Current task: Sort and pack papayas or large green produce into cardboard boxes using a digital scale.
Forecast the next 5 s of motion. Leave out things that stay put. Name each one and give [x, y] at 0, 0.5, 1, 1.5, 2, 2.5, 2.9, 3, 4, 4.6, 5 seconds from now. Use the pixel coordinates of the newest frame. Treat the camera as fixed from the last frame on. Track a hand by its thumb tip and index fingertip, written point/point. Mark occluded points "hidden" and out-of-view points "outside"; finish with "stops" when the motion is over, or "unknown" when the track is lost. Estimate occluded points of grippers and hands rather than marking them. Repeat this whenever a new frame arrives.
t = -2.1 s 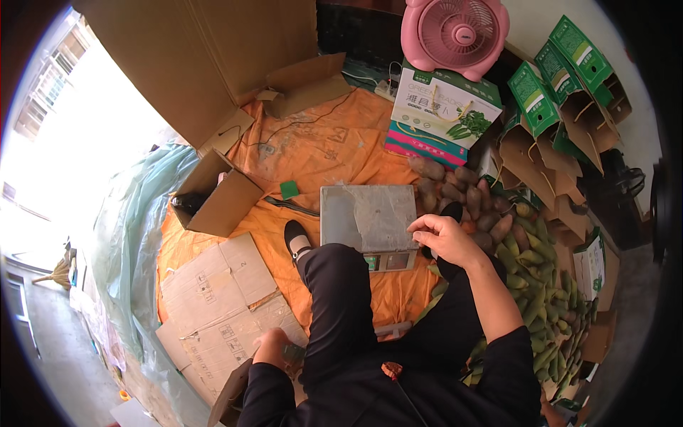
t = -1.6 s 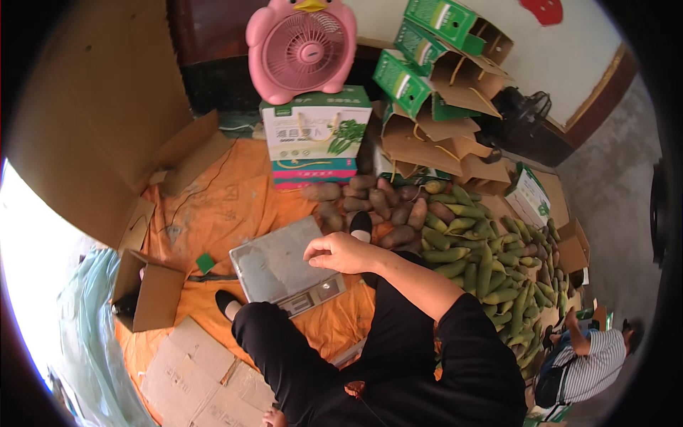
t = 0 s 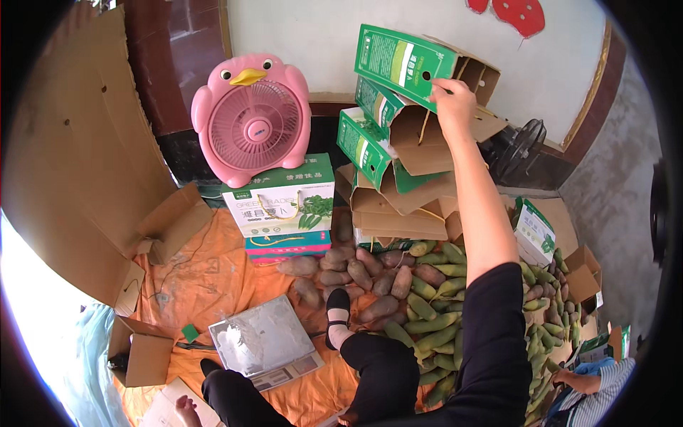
green and white cardboard gift box: [422, 70] [493, 298] outside [244, 365] [252, 358] [250, 343] [245, 343] [246, 341] [253, 337] [250, 345] [250, 343]
long green radish: hidden hidden hidden hidden hidden hidden [400, 342] [400, 342] [406, 327] [375, 308] [248, 350]
left hand: [189, 400]/[188, 397] [188, 369]/[185, 360] [226, 387]/[244, 365] [290, 410]/[296, 405] [238, 379]/[230, 357] [245, 377]/[241, 376] [242, 381]/[238, 379] [244, 381]/[240, 378] [249, 381]/[248, 378] stops
right hand: [435, 88]/[437, 79] [473, 221]/[469, 210] [306, 392]/[322, 381] [307, 380]/[313, 378] [326, 353]/[330, 352] [335, 338]/[324, 337] [418, 340]/[415, 336] [426, 352]/[423, 350] [411, 355]/[414, 345] [405, 333]/[407, 305] [273, 352]/[267, 338]

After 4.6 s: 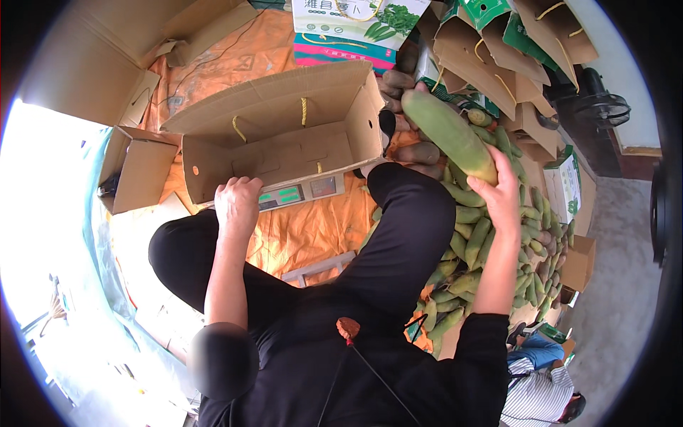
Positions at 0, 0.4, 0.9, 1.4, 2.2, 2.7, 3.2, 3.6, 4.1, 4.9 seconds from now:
long green radish: [448, 132] [272, 146] [278, 159] [283, 169] stops
long green radish: [503, 232] [503, 232] [503, 232] [503, 232] [491, 226] [486, 191] [291, 104] [289, 151] [321, 147] [321, 147]
left hand: [256, 191]/[258, 189] [260, 188]/[259, 190] [253, 192]/[252, 189] [250, 190]/[249, 183] [245, 190]/[245, 185] [255, 191]/[254, 186] [257, 192]/[255, 188] [256, 190]/[256, 188] [249, 192]/[251, 185] [252, 188]/[252, 184]
right hand: [469, 178]/[481, 147] [305, 153]/[303, 133] [255, 174]/[254, 158] [474, 159]/[480, 150] [475, 236]/[489, 244] [473, 211]/[480, 202] [339, 146]/[329, 95] [312, 151]/[305, 139] [388, 109]/[386, 89] [411, 213]/[423, 215]

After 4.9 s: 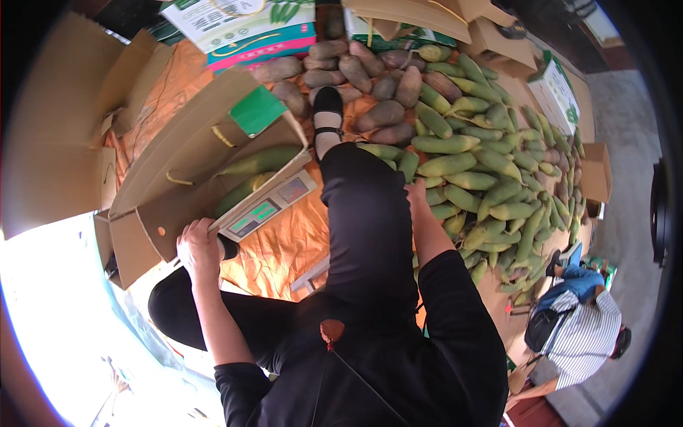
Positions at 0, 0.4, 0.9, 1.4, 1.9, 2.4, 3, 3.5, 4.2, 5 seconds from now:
long green radish: [408, 167] [412, 159] [333, 63] [194, 200] [215, 188] stops
long green radish: [446, 144] [446, 144] [446, 144] [446, 144] [446, 144] [446, 144] [446, 144] [437, 145] [200, 188] [251, 144]
right hand: [396, 180]/[410, 176] [402, 179]/[414, 170] [341, 118]/[332, 57] [205, 197]/[195, 184] [190, 195]/[178, 175] [406, 141]/[410, 135] [380, 168]/[378, 162] [409, 178]/[419, 156] [243, 179]/[226, 155] [405, 139]/[409, 134]

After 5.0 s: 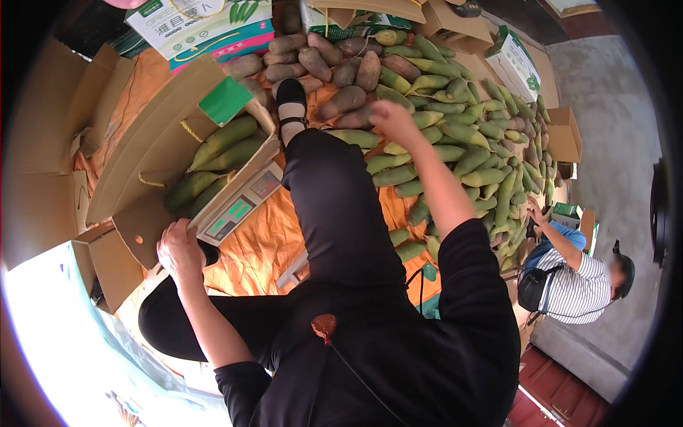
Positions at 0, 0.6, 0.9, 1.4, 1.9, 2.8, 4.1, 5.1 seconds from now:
long green radish: hidden hidden hidden [402, 104] [412, 42] hidden [214, 172] [214, 172]
long green radish: hidden [405, 107] [405, 107] [405, 107] [405, 107] [405, 107] [405, 107] [385, 108]
right hand: [372, 119]/[375, 115] [388, 130]/[381, 113] [391, 143]/[384, 129] [407, 128]/[411, 108] [462, 35]/[463, 7] [161, 219]/[151, 196] [383, 155]/[378, 147] [412, 98]/[417, 91]

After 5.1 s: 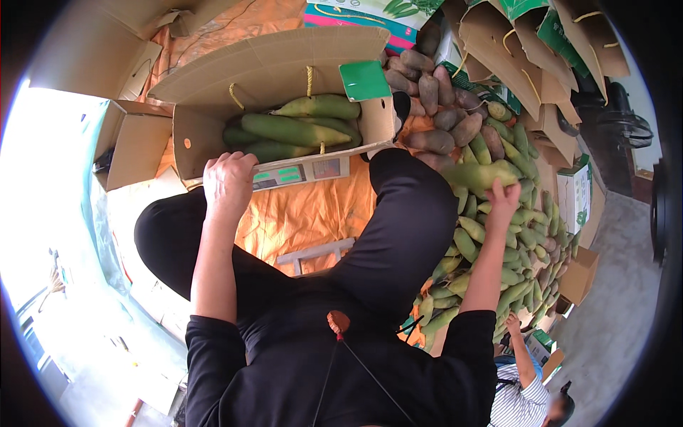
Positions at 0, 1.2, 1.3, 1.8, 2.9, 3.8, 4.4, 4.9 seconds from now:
green and white cardboard gift box: [277, 109] [281, 106] [285, 104] [295, 104] [272, 106] [282, 107] stops
long green radish: [479, 176] [272, 149] stops
long green radish with root tail: hidden hidden hidden hidden [379, 227] [492, 114] [315, 117] [315, 117]
right hand: [497, 179]/[503, 174] [425, 101]/[421, 85] [464, 129]/[463, 118] [416, 237]/[416, 238] [384, 213]/[388, 210] [523, 132]/[540, 100] [303, 113]/[288, 74] [436, 168]/[435, 158]

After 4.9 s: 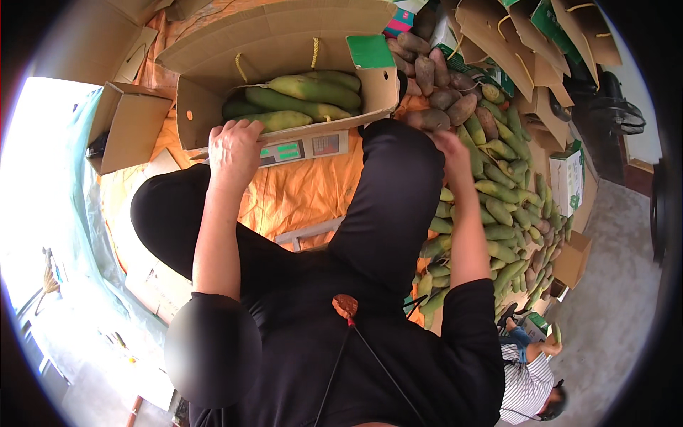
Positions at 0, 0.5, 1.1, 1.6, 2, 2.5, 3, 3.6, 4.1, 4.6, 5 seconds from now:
long green radish: [401, 173] [401, 173] [401, 173] [401, 173] [401, 173] [433, 154] [471, 132] [267, 88] [304, 89] stops
left hand: [258, 142]/[258, 130] [271, 141]/[268, 119] [203, 142]/[205, 119] [164, 126]/[166, 105] [166, 120]/[161, 100] [169, 120]/[165, 99] [183, 112]/[176, 91] [184, 108]/[175, 90] [180, 110]/[171, 94] [177, 110]/[168, 95] [177, 111]/[161, 96]
right hand: [434, 142]/[432, 134] [394, 211]/[389, 212] [386, 218]/[386, 215] [393, 215]/[393, 212] [400, 176]/[398, 169] [401, 174]/[398, 167] [459, 144]/[476, 131] [291, 93]/[284, 68] [291, 75]/[289, 65] [357, 36]/[363, 14] [394, 52]/[394, 56]

